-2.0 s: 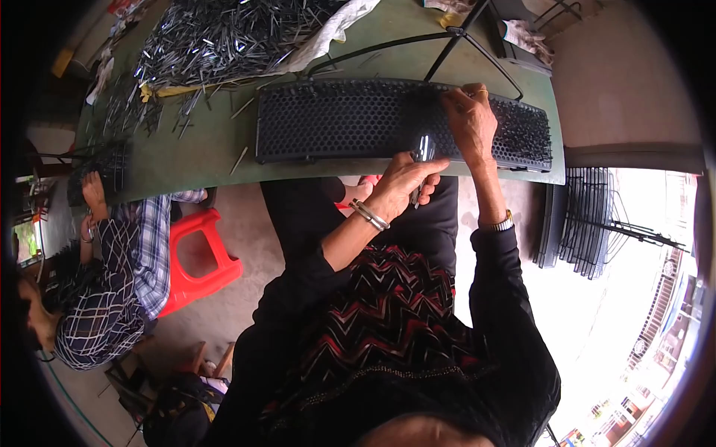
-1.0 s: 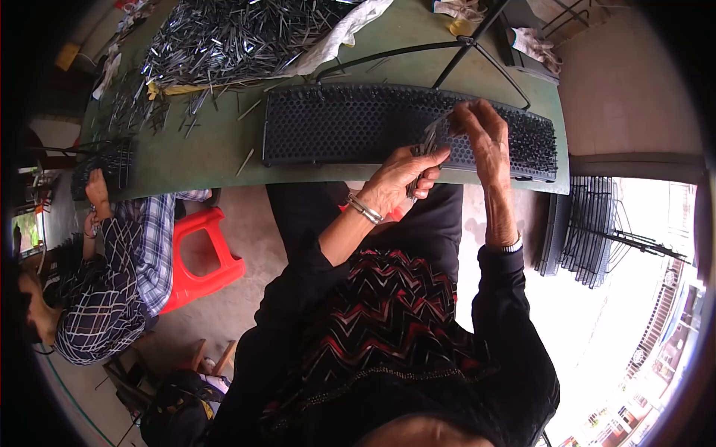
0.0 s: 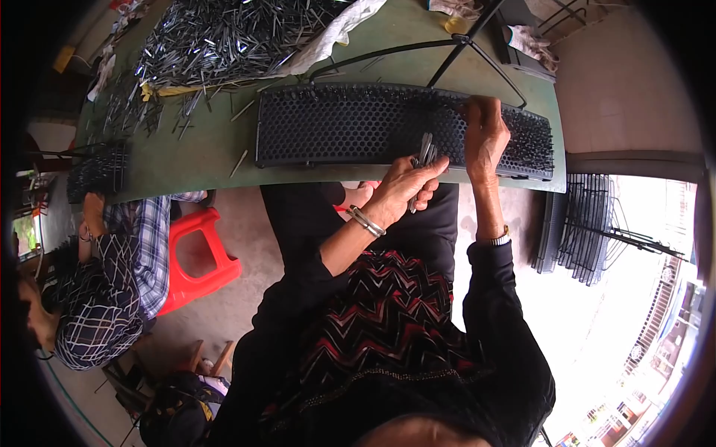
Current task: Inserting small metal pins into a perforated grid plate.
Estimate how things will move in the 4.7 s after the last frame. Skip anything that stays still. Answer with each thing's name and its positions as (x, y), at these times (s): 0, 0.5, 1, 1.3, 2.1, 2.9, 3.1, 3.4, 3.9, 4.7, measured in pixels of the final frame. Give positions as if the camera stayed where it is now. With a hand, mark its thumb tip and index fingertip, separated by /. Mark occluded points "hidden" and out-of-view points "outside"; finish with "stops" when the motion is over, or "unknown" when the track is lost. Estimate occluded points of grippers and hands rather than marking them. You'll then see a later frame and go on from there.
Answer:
right hand: (475, 102)/(474, 101) (460, 107)/(461, 100) (439, 144)/(438, 141) (475, 114)/(466, 119) (456, 138)/(453, 140) (481, 99)/(479, 97) (471, 103)/(471, 98) (466, 105)/(467, 95) (455, 147)/(452, 146) (450, 146)/(448, 143)

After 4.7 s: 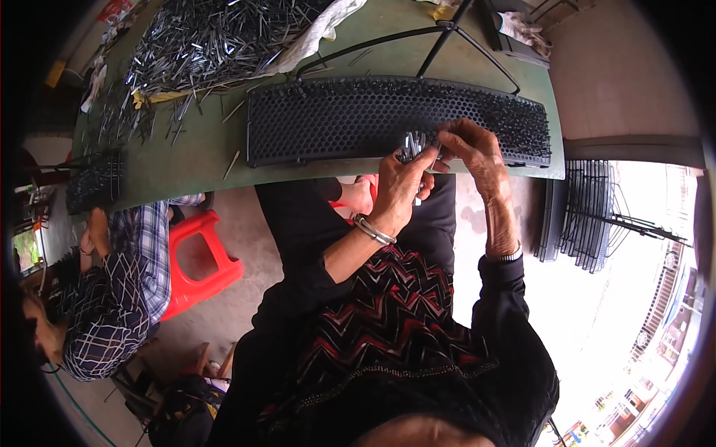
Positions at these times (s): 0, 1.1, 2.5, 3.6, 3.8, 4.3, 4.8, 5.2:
bundle of metal pins: (413, 151) (418, 167) (399, 128) (417, 157) (412, 156) (414, 149) (367, 177) (379, 205)
left hand: (436, 149)/(439, 155) (430, 145)/(436, 154) (385, 90)/(399, 92) (416, 122)/(427, 129) (414, 121)/(426, 129) (403, 110)/(419, 119) (365, 145)/(377, 152) (394, 187)/(399, 201)
right hand: (443, 134)/(441, 132) (492, 95)/(489, 93) (464, 133)/(435, 125) (477, 125)/(475, 124) (479, 120)/(470, 115) (489, 158)/(451, 138) (425, 162)/(393, 154) (435, 174)/(443, 161)

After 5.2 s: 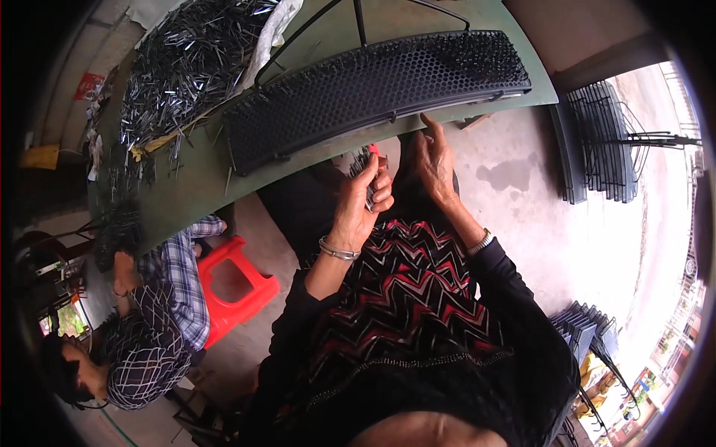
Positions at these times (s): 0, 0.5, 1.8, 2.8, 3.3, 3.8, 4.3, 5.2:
bundle of metal pins: (365, 175) (378, 174) (383, 132) (396, 127) (394, 121) (399, 127) (400, 129) (404, 134)
left hand: (373, 153)/(384, 167) (388, 156)/(396, 158) (400, 120)/(407, 125) (410, 115)/(417, 119) (409, 110)/(415, 113) (419, 114)/(423, 116) (407, 111)/(420, 112) (416, 120)/(428, 124)
right hand: (420, 134)/(424, 119) (419, 135)/(409, 135) (441, 84)/(439, 83) (444, 37)/(443, 34) (426, 66)/(429, 61) (425, 102)/(424, 103) (467, 43)/(468, 44) (463, 45)/(463, 44)

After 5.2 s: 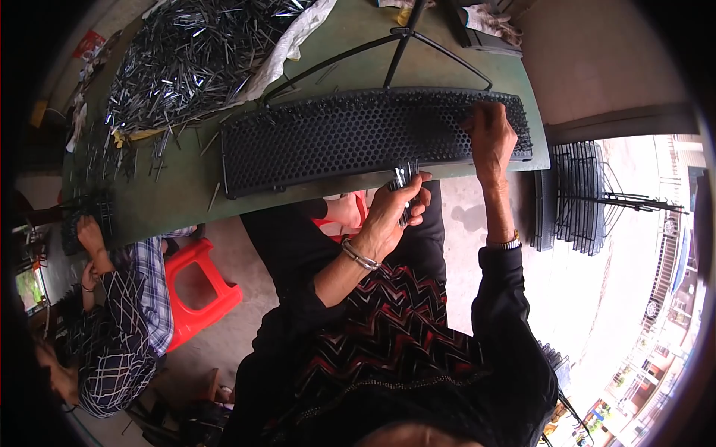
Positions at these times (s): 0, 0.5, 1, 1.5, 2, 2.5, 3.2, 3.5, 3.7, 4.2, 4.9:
bundle of metal pins: (404, 187) (409, 186) (409, 185) (402, 184) (389, 176) (390, 178) (380, 187) (378, 177) (374, 171) (361, 160) (352, 152)
small metal pin: hidden hidden hidden hidden hidden hidden (393, 234) (398, 216) (397, 209) (388, 195) (383, 181)
left hand: (419, 177)/(428, 180) (424, 178)/(432, 181) (429, 178)/(433, 184) (428, 176)/(431, 178) (402, 153)/(410, 158) (411, 168)/(416, 168) (390, 163)/(409, 176) (380, 143)/(399, 155) (374, 136)/(393, 147) (356, 124)/(375, 133) (344, 118)/(363, 124)
right hand: (480, 107)/(480, 106) (477, 108)/(477, 106) (458, 103)/(460, 99) (430, 167)/(430, 167) (423, 180)/(414, 164) (420, 160)/(421, 159) (469, 132)/(466, 134) (470, 108)/(471, 108) (468, 104)/(470, 103) (457, 105)/(462, 101) (458, 110)/(459, 101)

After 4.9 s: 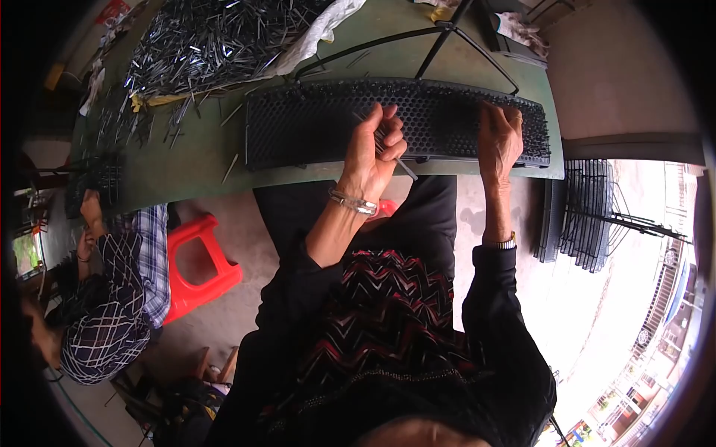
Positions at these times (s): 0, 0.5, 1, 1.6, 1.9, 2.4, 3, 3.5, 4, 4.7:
bundle of metal pins: (379, 136) (372, 131) (402, 159) (415, 169) (418, 171) (418, 168) (403, 154) (409, 167) (404, 174) (410, 178)
left hand: (375, 102)/(393, 110) (364, 97)/(383, 103) (416, 141)/(426, 146) (431, 157)/(441, 165) (435, 157)/(445, 165) (432, 157)/(440, 162) (419, 135)/(428, 144) (431, 159)/(437, 168) (422, 159)/(431, 169) (423, 164)/(432, 167)
right hand: (485, 110)/(487, 101) (409, 170)/(412, 158) (491, 132)/(486, 130) (483, 102)/(486, 105) (474, 99)/(480, 100) (444, 144)/(443, 142) (431, 170)/(426, 158) (438, 153)/(439, 158) (479, 132)/(477, 130) (487, 103)/(488, 102)

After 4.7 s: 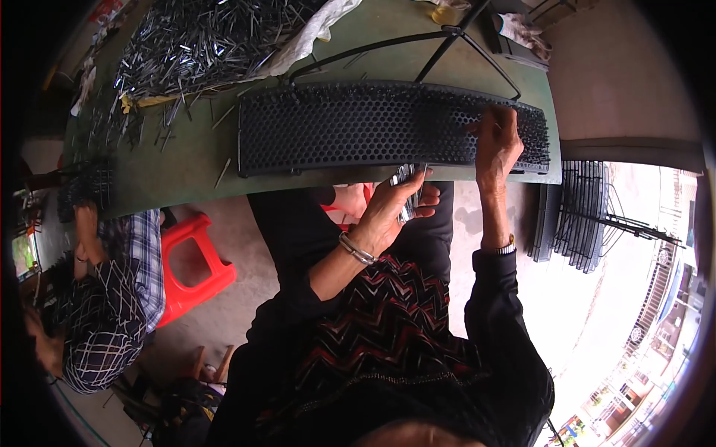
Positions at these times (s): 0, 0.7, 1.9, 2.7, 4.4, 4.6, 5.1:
right hand: (488, 111)/(490, 110) (475, 112)/(478, 105) (479, 105)/(480, 103) (471, 112)/(474, 104) (474, 107)/(474, 106) (465, 105)/(466, 101) (433, 150)/(431, 145)

